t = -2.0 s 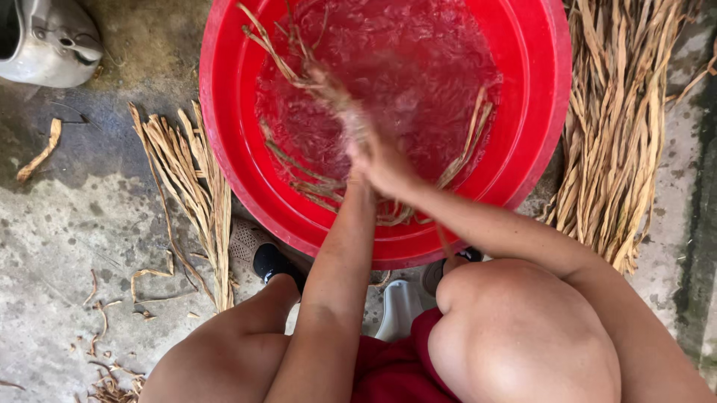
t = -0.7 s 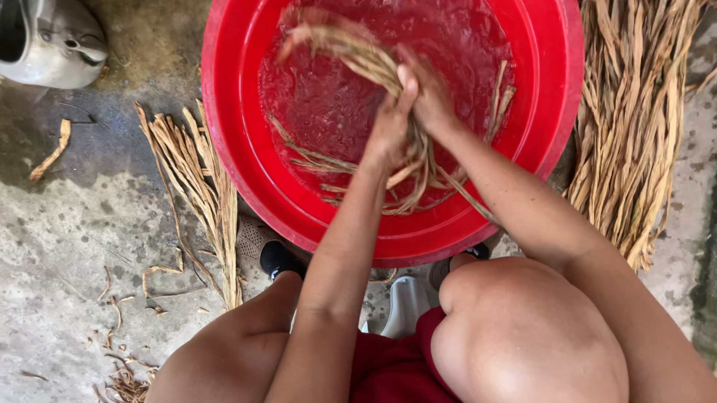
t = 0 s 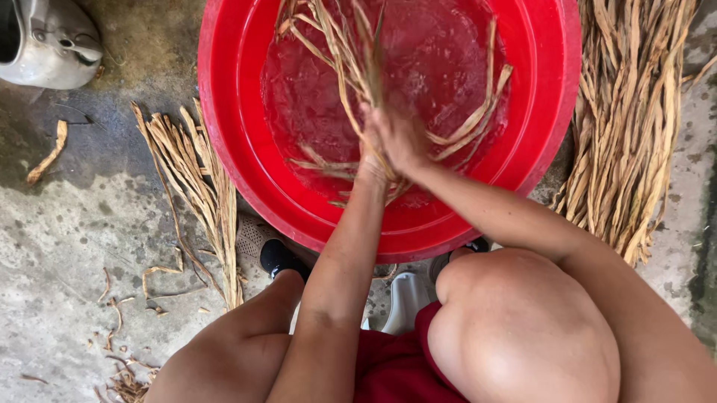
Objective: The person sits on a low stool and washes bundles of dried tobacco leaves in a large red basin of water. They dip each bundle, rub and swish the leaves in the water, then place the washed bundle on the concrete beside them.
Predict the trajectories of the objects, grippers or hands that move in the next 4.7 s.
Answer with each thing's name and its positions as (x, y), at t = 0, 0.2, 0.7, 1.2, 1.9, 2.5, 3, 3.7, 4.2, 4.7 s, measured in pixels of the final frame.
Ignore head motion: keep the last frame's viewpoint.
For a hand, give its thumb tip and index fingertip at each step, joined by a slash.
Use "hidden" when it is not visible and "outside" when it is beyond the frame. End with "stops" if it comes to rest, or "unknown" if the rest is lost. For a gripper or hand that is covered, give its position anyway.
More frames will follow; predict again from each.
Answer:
bundle of dried tobacco leaves: (367, 95) (379, 81) (412, 105) (336, 101) (328, 90) (368, 109) (335, 95) (343, 90) (373, 91) (374, 90)
left hand: (375, 103)/(408, 109) (375, 100)/(405, 99) (361, 96)/(368, 89) (377, 100)/(379, 93) (344, 103)/(366, 91) (433, 172)/(418, 164) (363, 112)/(383, 116) (385, 110)/(397, 113) (397, 119)/(391, 126) (395, 133)/(395, 124)
right hand: (385, 103)/(378, 100) (389, 83)/(381, 95) (460, 34)/(443, 48) (413, 63)/(414, 65) (366, 110)/(353, 91) (458, 102)/(459, 111) (385, 136)/(383, 114) (402, 112)/(401, 120) (435, 129)/(437, 119) (434, 128)/(435, 111)

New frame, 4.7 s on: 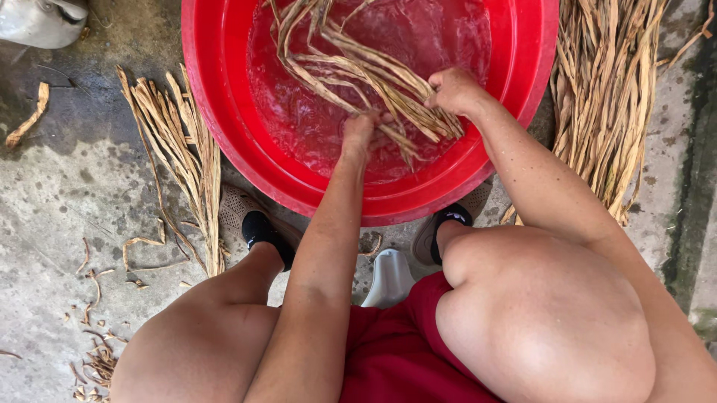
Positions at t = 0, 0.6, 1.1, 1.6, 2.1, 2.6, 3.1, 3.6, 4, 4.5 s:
bundle of dried tobacco leaves: (364, 69) (356, 74) (356, 77) (354, 76) (354, 82) (334, 76) (349, 70) (402, 114) (462, 99) (631, 41)
left hand: (383, 112)/(384, 105) (404, 114)/(402, 113) (416, 124)/(415, 122) (412, 128)/(414, 119) (424, 137)/(425, 128) (418, 114)/(413, 115) (401, 95)/(406, 119) (318, 38)/(326, 47) outside outside
right hand: (422, 110)/(423, 93) (422, 118)/(422, 110) (426, 128)/(427, 121) (423, 133)/(423, 115) (436, 149)/(431, 139) (408, 133)/(409, 122) (425, 123)/(421, 117) (501, 149)/(512, 150) (631, 185)/(626, 182) (603, 117)/(584, 115)

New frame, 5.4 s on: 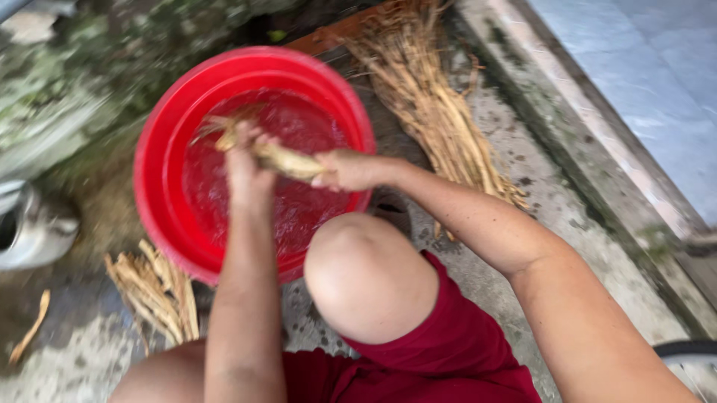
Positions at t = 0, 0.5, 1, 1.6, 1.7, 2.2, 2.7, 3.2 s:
bundle of dried tobacco leaves: (280, 159) (288, 156) (440, 101) (450, 122) (447, 124) (440, 122) (440, 122) hidden
left hand: (237, 119)/(253, 120) (146, 106)/(167, 117) (279, 97)/(277, 82) (173, 159)/(171, 147) (167, 165)/(167, 153) (142, 184)/(139, 172) (42, 262)/(43, 252) (192, 311)/(188, 312)
right hand: (311, 183)/(315, 178) (425, 190)/(416, 181) (469, 192)/(478, 177) (479, 196)/(493, 182) (481, 197)/(495, 181) (465, 207)/(497, 177) (490, 192)/(519, 163) (501, 155)/(518, 138)

